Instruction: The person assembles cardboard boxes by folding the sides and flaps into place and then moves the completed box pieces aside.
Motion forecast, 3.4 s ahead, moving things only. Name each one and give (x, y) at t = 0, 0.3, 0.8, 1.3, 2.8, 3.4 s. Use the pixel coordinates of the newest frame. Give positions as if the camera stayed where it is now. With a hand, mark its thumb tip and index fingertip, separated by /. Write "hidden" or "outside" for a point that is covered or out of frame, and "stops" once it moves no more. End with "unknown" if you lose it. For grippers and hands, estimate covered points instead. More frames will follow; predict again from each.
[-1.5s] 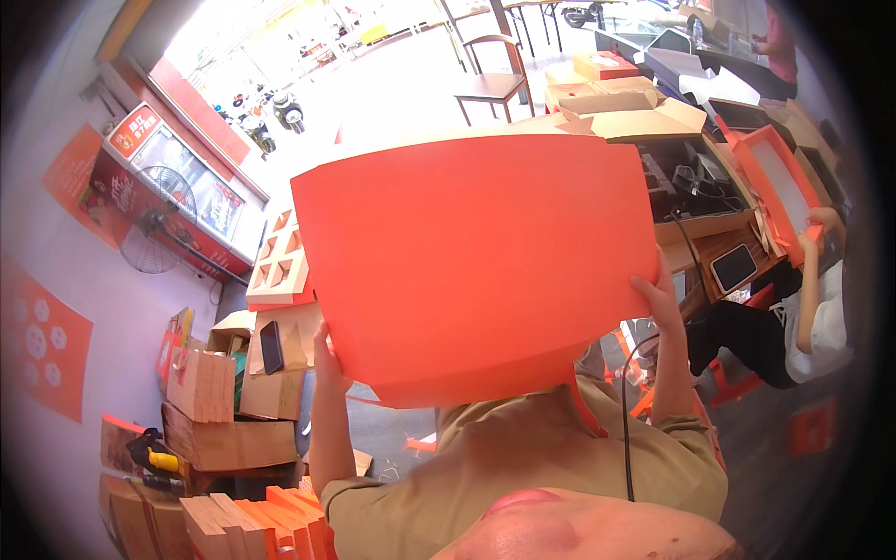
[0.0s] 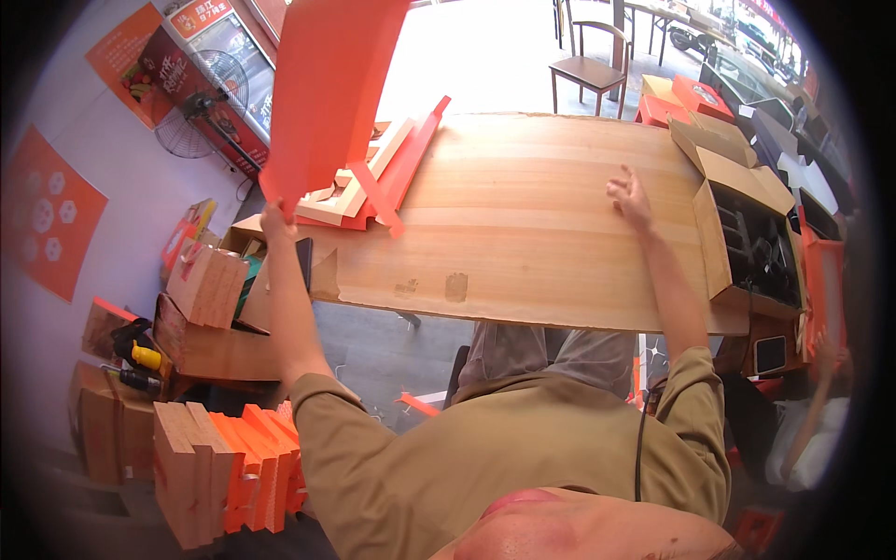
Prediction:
large orange cardboard box sheet: (333, 95) (344, 153) (375, 156) (383, 159) stops
left hand: (283, 194)/(281, 192) (298, 223)/(283, 222) (325, 215)/(309, 206) (394, 182)/(380, 163) (338, 244)/(337, 239) (332, 248)/(334, 248)
right hand: (615, 187)/(625, 166) (611, 199)/(616, 178) (606, 202)/(609, 180) (589, 202)/(589, 182) (579, 214)/(575, 204) (581, 210)/(578, 195)

